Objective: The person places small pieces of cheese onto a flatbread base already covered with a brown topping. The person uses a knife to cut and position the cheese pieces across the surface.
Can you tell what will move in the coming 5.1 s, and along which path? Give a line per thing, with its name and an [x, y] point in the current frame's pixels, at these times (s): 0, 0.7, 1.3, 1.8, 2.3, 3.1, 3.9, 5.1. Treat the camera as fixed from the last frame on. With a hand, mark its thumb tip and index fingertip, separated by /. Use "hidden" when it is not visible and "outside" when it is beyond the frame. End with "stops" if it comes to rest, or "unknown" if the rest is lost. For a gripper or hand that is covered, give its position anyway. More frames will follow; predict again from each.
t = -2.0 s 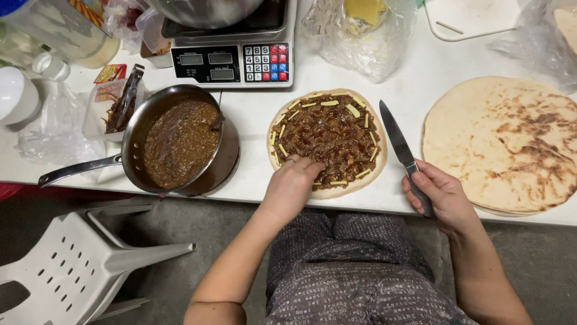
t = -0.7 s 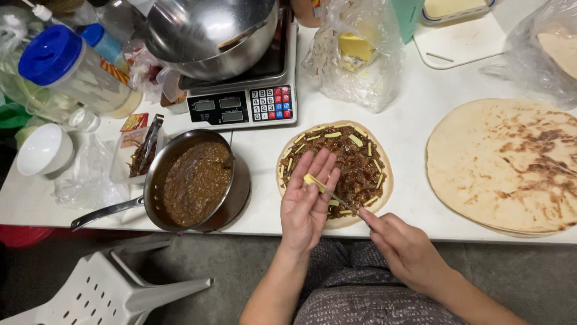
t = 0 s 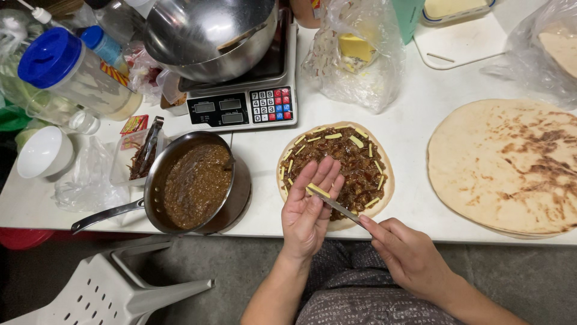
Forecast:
kitchen knife with grey handle: [354, 218] [356, 213] [368, 216] [380, 220] [421, 185] [418, 186] [391, 191] [371, 207]
small piece of yellow cheese: [316, 190] [317, 189] [324, 187] [336, 200] [332, 191] hidden [336, 170] [338, 177]
left hand: [318, 195]/[315, 162] [321, 194]/[318, 162] [324, 181]/[329, 164] [330, 186]/[335, 182] [348, 194]/[349, 191] [360, 195]/[355, 193] [341, 174]/[344, 158] [338, 181]/[341, 157]
right hand: [374, 244]/[360, 215] [375, 236]/[361, 210] [387, 235]/[370, 212] [401, 232]/[379, 216] [436, 203]/[424, 182] [432, 203]/[420, 182] [408, 221]/[399, 196] [384, 230]/[376, 204]

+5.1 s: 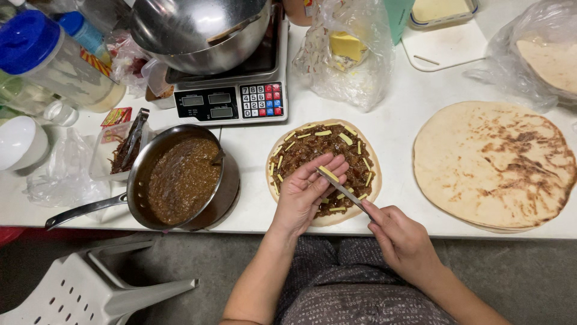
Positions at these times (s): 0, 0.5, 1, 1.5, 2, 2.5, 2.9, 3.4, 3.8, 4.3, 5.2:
kitchen knife with grey handle: [359, 203] [359, 202] [361, 193] [369, 205] [378, 208] [403, 183] [402, 183] [403, 183] [382, 188] [364, 197] [358, 193]
small piece of yellow cheese: [327, 173] [328, 175] [331, 170] [321, 173] [327, 176] [340, 171] [345, 169] [336, 162] [335, 161] [325, 157] [325, 162]
thin cheese strip: hidden hidden hidden hidden [346, 183] [357, 182] [358, 179] stops
left hand: [327, 177]/[331, 154] [327, 179]/[332, 159] [328, 175]/[331, 154] [333, 171]/[338, 165] [338, 173]/[343, 172] [359, 174]/[356, 171] [360, 175]/[355, 171] [352, 165]/[347, 160] [334, 165]/[338, 151] [323, 161]/[321, 146] [321, 165]/[320, 152]
right hand: [371, 226]/[363, 200] [370, 223]/[362, 198] [376, 216]/[367, 193] [385, 221]/[368, 205] [396, 222]/[378, 213] [415, 201]/[401, 187] [415, 201]/[401, 185] [415, 202]/[401, 187] [395, 213]/[385, 192] [369, 218]/[367, 190] [367, 213]/[362, 188]

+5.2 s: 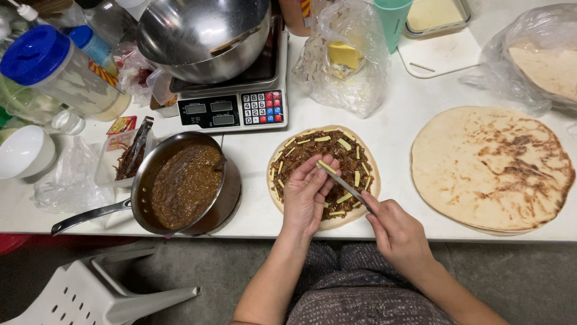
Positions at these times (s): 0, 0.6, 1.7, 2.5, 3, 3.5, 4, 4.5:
kitchen knife with grey handle: [359, 197] [366, 208] [403, 188] [405, 187] [376, 199] [362, 202] [351, 202] [351, 201]
small piece of yellow cheese: [325, 167] [332, 182] [333, 156] [332, 160] [332, 162] [320, 165] [316, 168] [315, 168]
left hand: [322, 170]/[321, 157] [326, 172]/[333, 161] [351, 158]/[346, 158] [343, 154]/[336, 150] [332, 161]/[334, 147] [315, 166]/[319, 150] [313, 169]/[313, 151] [313, 168]/[314, 151]
right hand: [368, 217]/[362, 192] [378, 225]/[364, 208] [417, 206]/[401, 194] [417, 205]/[401, 200] [386, 222]/[378, 199] [366, 220]/[363, 194] [359, 222]/[355, 197] [359, 218]/[353, 194]

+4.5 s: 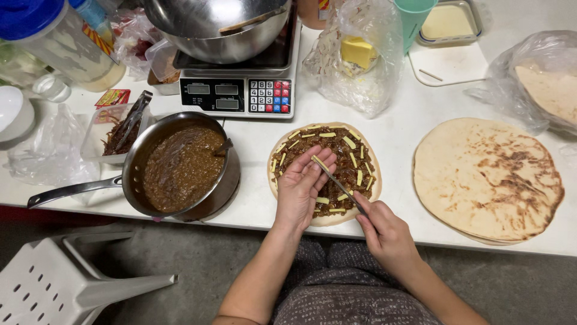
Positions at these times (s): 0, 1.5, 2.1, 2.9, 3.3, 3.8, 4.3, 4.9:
kitchen knife with grey handle: [352, 200] [391, 194] [400, 188] [399, 188] [386, 191] [358, 192] [357, 190] [353, 195]
small piece of yellow cheese: [319, 163] [331, 157] hidden hidden [329, 154] [323, 155] stops
left hand: [318, 163]/[320, 146] [329, 148]/[334, 147] [340, 143]/[335, 142] [336, 143]/[327, 135] [324, 155]/[332, 142] [323, 159]/[322, 137] [322, 160]/[320, 142] [324, 161]/[314, 142]
right hand: [359, 218]/[355, 193] [405, 211]/[389, 202] [409, 203]/[398, 211] [408, 203]/[394, 204] [395, 208]/[381, 202] [368, 217]/[362, 196] [365, 214]/[361, 190] [356, 217]/[355, 192]

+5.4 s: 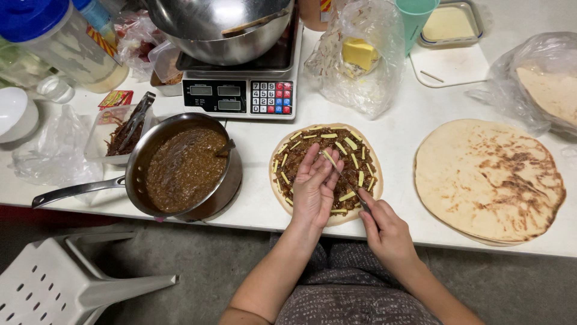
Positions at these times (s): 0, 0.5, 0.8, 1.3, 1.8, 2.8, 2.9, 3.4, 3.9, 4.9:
kitchen knife with grey handle: [357, 195] [373, 189] [380, 184] [382, 184] [352, 198] [376, 190] [375, 189] [373, 183] [373, 181] [386, 82]
small piece of yellow cheese: [328, 157] hidden hidden hidden hidden [302, 146] [302, 146] [302, 146] hidden hidden
left hand: [328, 163]/[319, 146] [325, 151]/[322, 138] [323, 143]/[327, 128] [316, 139]/[330, 127] [324, 162]/[332, 152] [298, 140]/[299, 137] [296, 129]/[297, 124] [349, 81]/[355, 75] [353, 66]/[351, 66] [339, 49]/[339, 42]
right hand: [362, 214]/[360, 190] [377, 209]/[378, 185] [385, 206]/[385, 184] [384, 207]/[386, 185] [366, 214]/[351, 213] [386, 206]/[373, 210] [385, 205]/[373, 210] [378, 202]/[368, 204] [379, 201]/[368, 201] [393, 92]/[398, 87]

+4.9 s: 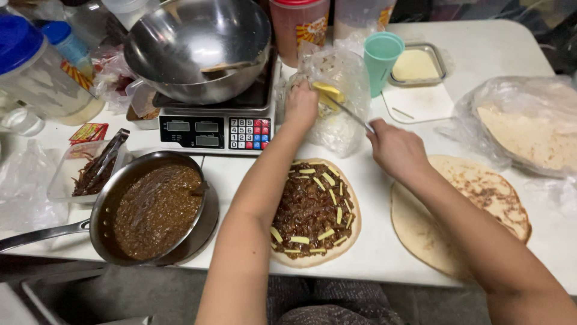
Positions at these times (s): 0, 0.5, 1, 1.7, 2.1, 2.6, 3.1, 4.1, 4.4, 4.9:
kitchen knife with grey handle: [361, 122] [360, 89] [348, 88] [345, 101] [344, 111] [347, 106] [364, 100] [348, 117] stops
left hand: [315, 89]/[316, 82] [312, 62]/[314, 49] [309, 74]/[307, 73] [306, 82]/[305, 80] [310, 76]/[311, 73] [325, 85]/[326, 81] [334, 82]/[329, 71] [326, 87]/[322, 84] stops
right hand: [367, 132]/[372, 126] [362, 91]/[372, 89] [347, 88]/[360, 88] [344, 100]/[354, 104] [342, 107]/[351, 112] [336, 104]/[344, 108] [361, 103]/[370, 104] [351, 125]/[359, 126] [348, 125]/[357, 126] [345, 125]/[353, 126]

